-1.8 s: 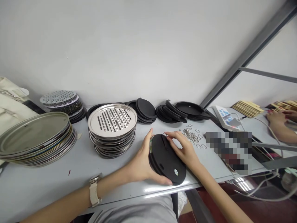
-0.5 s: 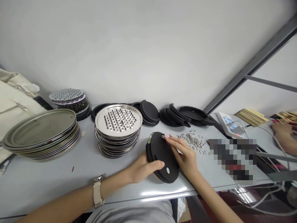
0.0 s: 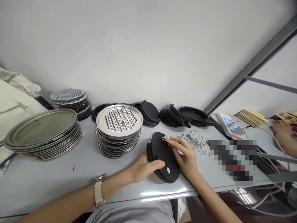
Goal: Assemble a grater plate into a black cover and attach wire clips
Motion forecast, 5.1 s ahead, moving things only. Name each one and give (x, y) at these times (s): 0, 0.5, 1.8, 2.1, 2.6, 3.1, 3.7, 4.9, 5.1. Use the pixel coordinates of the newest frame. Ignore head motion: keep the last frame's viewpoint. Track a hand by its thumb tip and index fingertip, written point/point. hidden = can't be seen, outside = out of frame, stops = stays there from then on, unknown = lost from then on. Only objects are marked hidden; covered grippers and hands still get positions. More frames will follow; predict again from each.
small metal wire clip: (164, 139) (164, 140) (167, 143) (165, 141) stops
left hand: (166, 163)/(169, 161) (163, 159)/(165, 160) (161, 165)/(162, 163) (160, 161)/(164, 156) (154, 155)/(162, 162) (154, 155)/(161, 166) (153, 155)/(161, 168) stops
right hand: (173, 145)/(166, 138) (170, 145)/(164, 140) (169, 143)/(169, 144) (166, 141)/(167, 143) (166, 146)/(169, 147) (166, 146)/(169, 146) (166, 143)/(166, 142) stops

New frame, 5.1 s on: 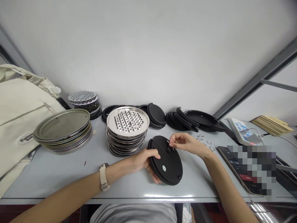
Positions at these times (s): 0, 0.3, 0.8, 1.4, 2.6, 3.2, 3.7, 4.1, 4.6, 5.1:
round black cover with sticker: (166, 160) (166, 160) (166, 160) (165, 160) (166, 160) (166, 160) (166, 160) (165, 160) (172, 162) (175, 162)
left hand: (159, 157)/(165, 171) (159, 157)/(165, 171) (159, 157)/(164, 171) (160, 157)/(164, 171) (159, 157)/(164, 171) (159, 157)/(165, 172) (159, 157)/(166, 171) (159, 157)/(164, 171) (160, 155)/(152, 162) (168, 148)/(172, 147)
right hand: (170, 144)/(173, 147) (171, 144)/(174, 147) (172, 142)/(174, 144) (171, 142)/(173, 144) (168, 140)/(167, 140) (171, 139)/(167, 138) (176, 142)/(172, 143) (169, 139)/(168, 141) (168, 141)/(166, 142) (171, 146)/(167, 139)

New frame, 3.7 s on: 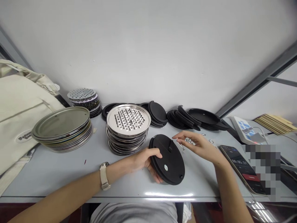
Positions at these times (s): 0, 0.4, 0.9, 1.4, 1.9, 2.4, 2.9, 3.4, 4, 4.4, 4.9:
round black cover with sticker: (168, 159) (167, 159) (173, 161) (175, 161) stops
small metal wire clip: (174, 139) (171, 141) (168, 141) (171, 142) (174, 144) (175, 143) (175, 143) (175, 142) (175, 142) (178, 144) (179, 145)
left hand: (160, 156)/(167, 170) (160, 156)/(165, 171) (161, 154)/(153, 160) (169, 147)/(173, 146) (169, 143)/(173, 149) (175, 153)/(179, 143) (169, 150)/(178, 144) (173, 140)/(176, 145) (173, 141)/(176, 147) (173, 141)/(176, 147) (170, 142)/(174, 147)
right hand: (177, 140)/(174, 142) (171, 138)/(170, 140) (169, 139)/(167, 141) (172, 145)/(168, 138) (180, 145)/(176, 146) (180, 146)/(177, 149) (180, 146)/(179, 148) (181, 145)/(179, 148) (176, 144)/(174, 140) (175, 145)/(171, 142) (176, 146)/(171, 142)

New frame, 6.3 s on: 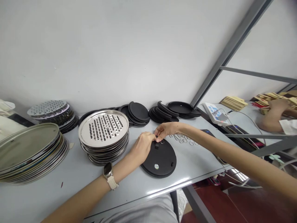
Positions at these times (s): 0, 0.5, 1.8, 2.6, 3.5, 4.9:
right hand: (157, 142)/(155, 139) (157, 143)/(156, 140) (158, 145)/(158, 140) (158, 144)/(157, 139) (159, 145)/(168, 148) (158, 144)/(169, 147)

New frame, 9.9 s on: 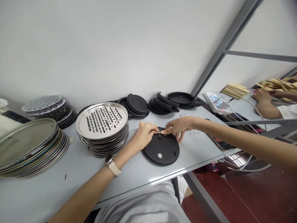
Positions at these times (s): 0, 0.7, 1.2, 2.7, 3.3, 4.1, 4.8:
right hand: (158, 135)/(166, 136) (158, 134)/(164, 131) (157, 135)/(164, 132) (163, 131)/(159, 131) (169, 131)/(169, 136) (164, 134)/(162, 127) (166, 131)/(162, 131)

